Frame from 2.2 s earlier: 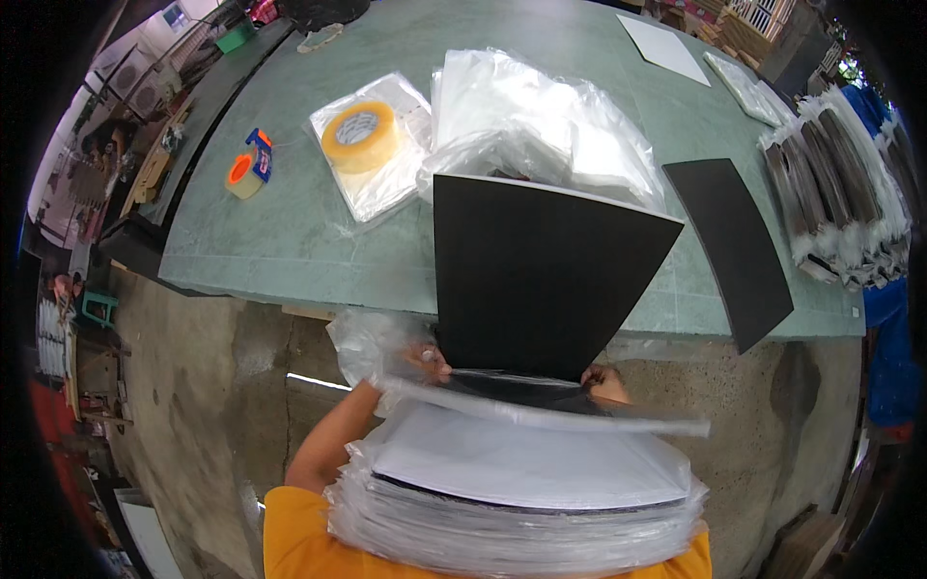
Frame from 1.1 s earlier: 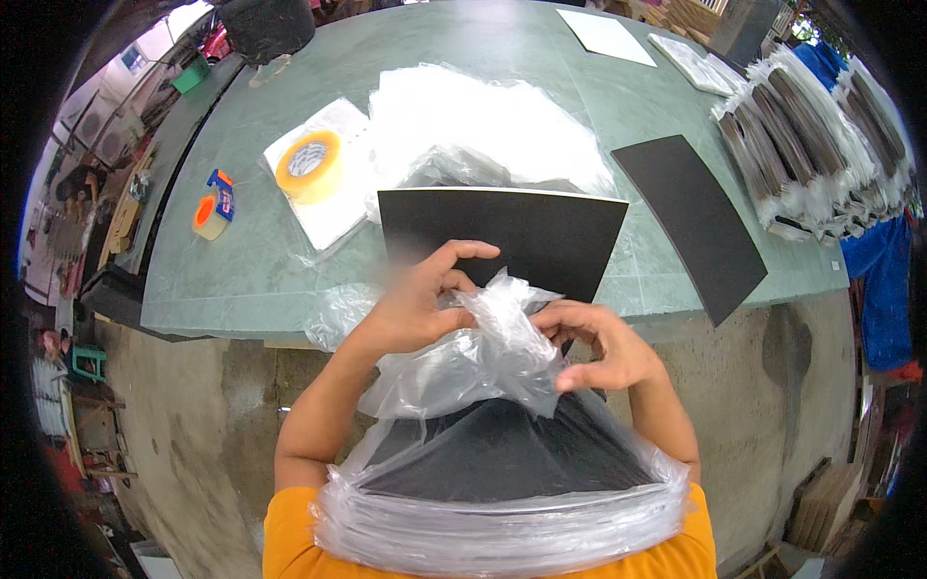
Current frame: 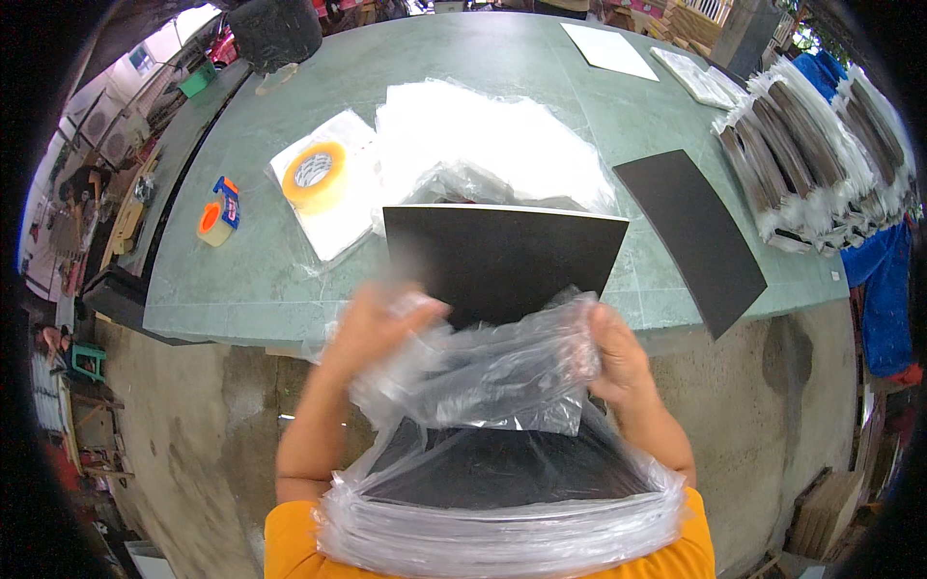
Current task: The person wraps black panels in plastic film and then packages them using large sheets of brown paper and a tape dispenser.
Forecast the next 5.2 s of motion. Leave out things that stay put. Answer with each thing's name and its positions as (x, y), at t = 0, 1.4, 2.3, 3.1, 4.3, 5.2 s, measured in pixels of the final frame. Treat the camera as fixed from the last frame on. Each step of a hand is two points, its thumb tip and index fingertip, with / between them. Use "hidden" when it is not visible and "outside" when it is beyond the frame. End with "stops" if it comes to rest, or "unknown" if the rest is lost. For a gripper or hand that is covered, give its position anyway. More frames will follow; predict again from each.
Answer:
black panel with white edge: (503, 263) (503, 263) (494, 304) (503, 351) hidden hidden
handful of clear plastic bags: (471, 365) (465, 374) (344, 336) (339, 348) (445, 364) (481, 362)
left hand: (435, 307)/(423, 313) (454, 401)/(460, 405) (351, 263)/(379, 200) (369, 315)/(386, 282) (504, 323)/(501, 247) (430, 310)/(429, 319)
right hand: (590, 312)/(580, 324) (552, 453)/(557, 443) (641, 286)/(622, 232) (666, 323)/(643, 300) (517, 359)/(511, 355) (581, 334)/(570, 336)

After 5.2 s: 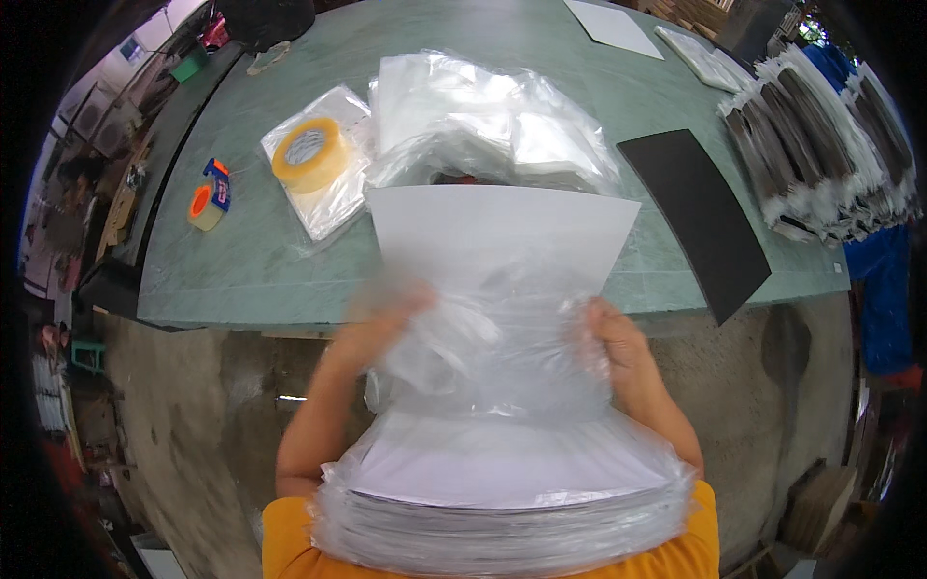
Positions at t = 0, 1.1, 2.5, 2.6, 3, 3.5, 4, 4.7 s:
stack of plastic-wrapped panels: (504, 499) (504, 499) (504, 499) (504, 499) (504, 499) (504, 499) (504, 499) (504, 439)
white-faced panel: (503, 261) (503, 261) (471, 283) (476, 283) (507, 351) (498, 420) hidden hidden
handful of clear plastic bags: (478, 347) (436, 320) (337, 335) (340, 343) (332, 326) (331, 361) (463, 138) hidden
left hand: (423, 292)/(422, 302) (510, 340)/(499, 333) (324, 221)/(329, 186) (338, 217)/(354, 177) (381, 354)/(392, 346) (445, 330)/(449, 314) (402, 121)/(409, 94) (317, 399)/(381, 294)
right hand: (584, 318)/(572, 320) (533, 340)/(517, 339) (641, 263)/(621, 217) (649, 246)/(626, 195) (602, 355)/(592, 338) (556, 346)/(555, 316) (588, 105)/(581, 96) (670, 324)/(636, 285)

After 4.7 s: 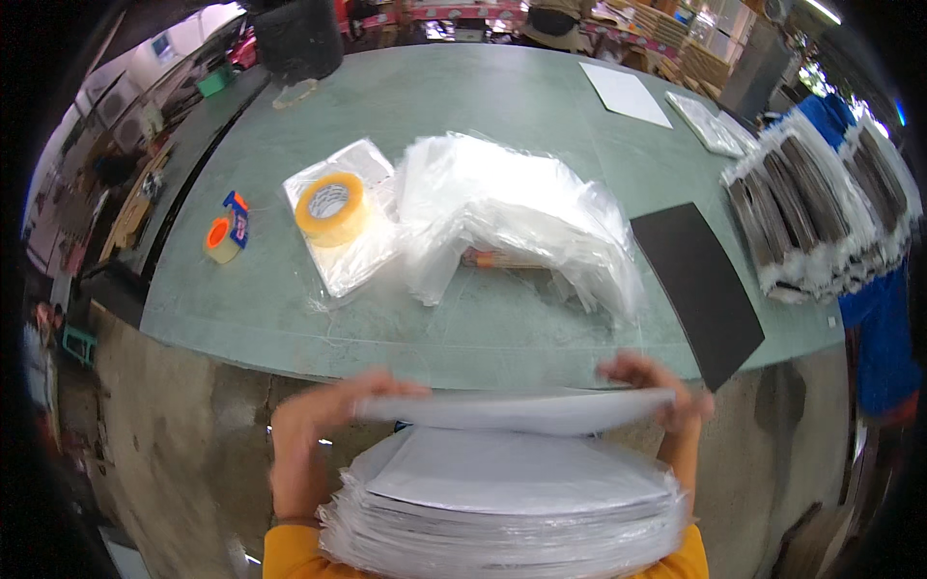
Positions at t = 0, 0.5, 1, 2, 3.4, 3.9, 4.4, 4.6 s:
stack of plastic-wrapped panels: (507, 495) (511, 407) (562, 336) (870, 177) hidden (860, 206) hidden hidden
teal plastic stool: hidden hidden hidden (557, 481) (557, 481) (557, 481) (557, 481) (469, 476)
left hand: (345, 455)/(405, 365) (423, 432)/(387, 362) (498, 400)/(462, 338) (636, 318)/(629, 310) (620, 325)/(608, 312) (629, 317)/(619, 307) (484, 400)/(472, 397) (437, 509)/(434, 508)
right hand: (659, 396)/(631, 362) (585, 458)/(636, 380) (613, 425)/(638, 389) unknown

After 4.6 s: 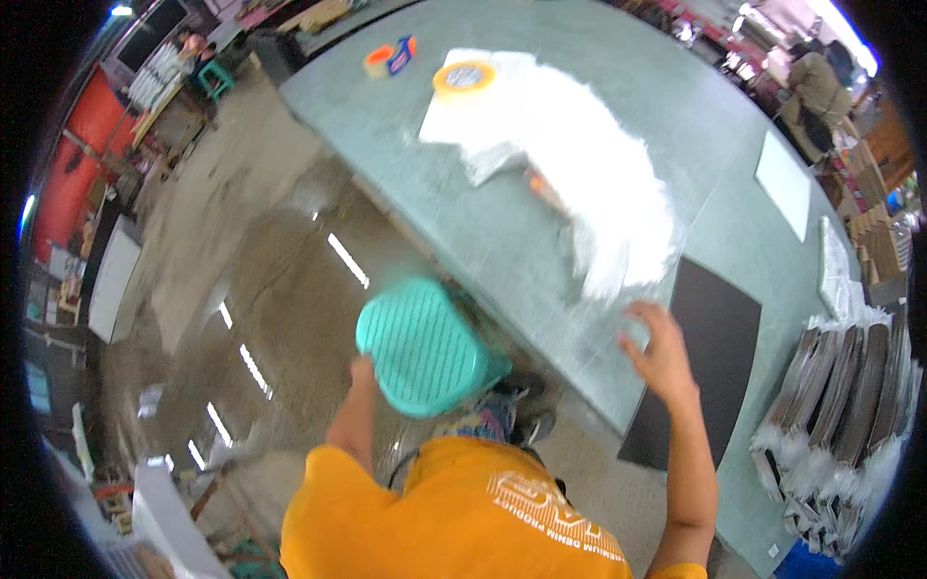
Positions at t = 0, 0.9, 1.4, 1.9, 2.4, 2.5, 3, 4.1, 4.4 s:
loose pile of clear plastic bags: (587, 159) (587, 159) (587, 159) (587, 159) (587, 159) (587, 159) (587, 159) (502, 86) (510, 75)
flat pack of plastic bags: (466, 101) (466, 101) (466, 101) (466, 101) (466, 101) (466, 101) (466, 101) (466, 101) (486, 88)
teal plastic stool: (420, 347) (420, 304) (329, 214) (322, 192) stops
bundle of orange-tipped sticks: (546, 191) (546, 191) (546, 191) (546, 191) (546, 191) hidden hidden hidden (499, 98)
left hand: (376, 347)/(377, 347) (369, 317)/(387, 316) (285, 237)/(304, 231) (308, 224)/(309, 227) (352, 304)/(352, 305) (374, 336)/(374, 337) (395, 169)/(389, 171) (420, 146)/(432, 137) (493, 143)/(512, 131)
right hand: (624, 343)/(631, 317) (589, 394)/(612, 350) (601, 405)/(631, 340) (621, 429)/(658, 378) (522, 402)/(513, 414) (496, 370)/(495, 385) (676, 230)/(686, 232) (510, 117)/(530, 99) (531, 95)/(537, 79)

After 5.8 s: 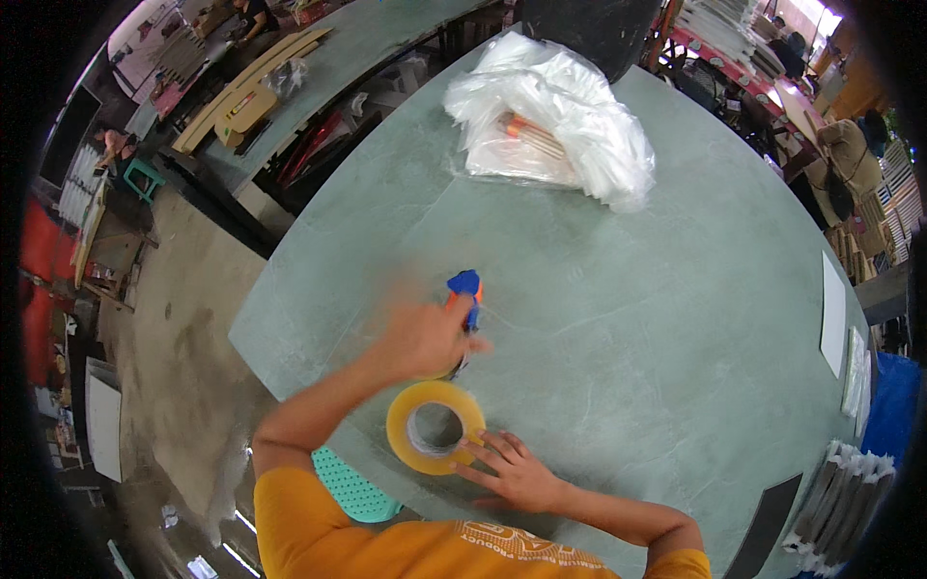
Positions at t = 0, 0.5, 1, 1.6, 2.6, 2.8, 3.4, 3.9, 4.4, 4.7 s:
yellow tape roll: (435, 427) (435, 238) (418, 159) (418, 159) (418, 159) (418, 159) (418, 159) (418, 159) hidden hidden
blue and orange tape dispenser: (458, 321) (301, 289) (444, 335) (628, 460) (669, 514) (669, 514) (669, 514) (669, 514) hidden hidden
flat black sheet: (765, 528) (765, 528) (765, 528) (761, 528) (384, 404) (366, 378) (390, 449) hidden hidden hidden
left hand: (480, 338)/(470, 303) (314, 322)/(300, 299) (440, 376)/(438, 347) (616, 496)/(622, 480) (291, 406)/(287, 373) (289, 379)/(288, 360) (487, 511)/(493, 504) (587, 562)/(585, 554) (644, 577)/(637, 575) outside
right hand: (480, 489)/(466, 463) (464, 283)/(458, 258) (699, 503)/(713, 496) outside/(734, 575) (463, 577)/(446, 545) (552, 552)/(547, 525) outside outside outside outside

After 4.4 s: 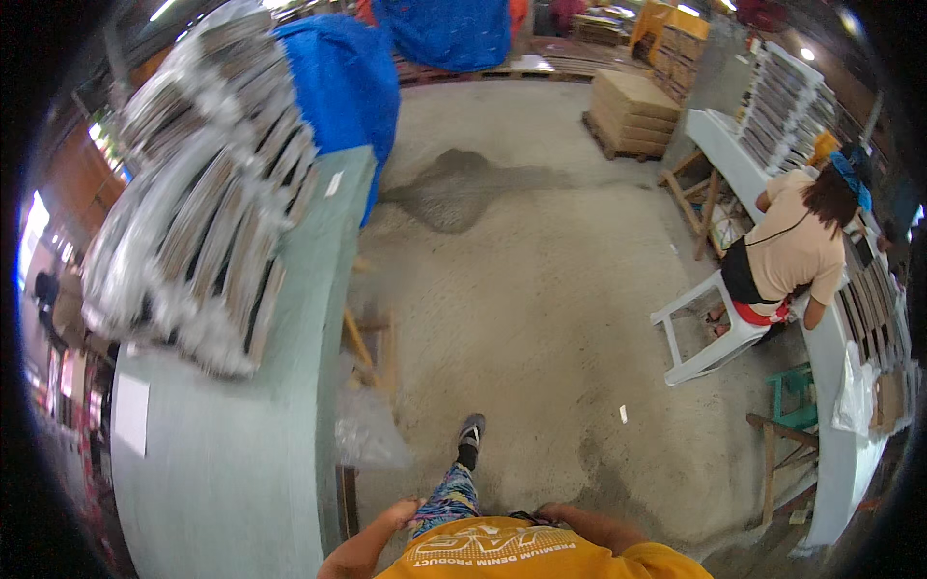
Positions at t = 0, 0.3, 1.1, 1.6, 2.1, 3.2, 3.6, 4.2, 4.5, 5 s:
left hand: (426, 496)/(429, 503) (445, 435)/(438, 446) (511, 295)/(503, 301) (500, 204)/(498, 209) (501, 200)/(498, 205) (439, 103)/(438, 107) (427, 119)/(426, 122) (410, 70)/(408, 73) (391, 78)/(391, 80) (357, 92)/(357, 94)
right hand: (531, 515)/(535, 519) (553, 459)/(559, 461) (600, 361)/(604, 359) (607, 226)/(613, 235) (583, 153)/(587, 159) (554, 132)/(555, 133) (467, 74)/(468, 76) (486, 71)/(486, 71) (433, 59)/(435, 60) (393, 69)/(395, 70)

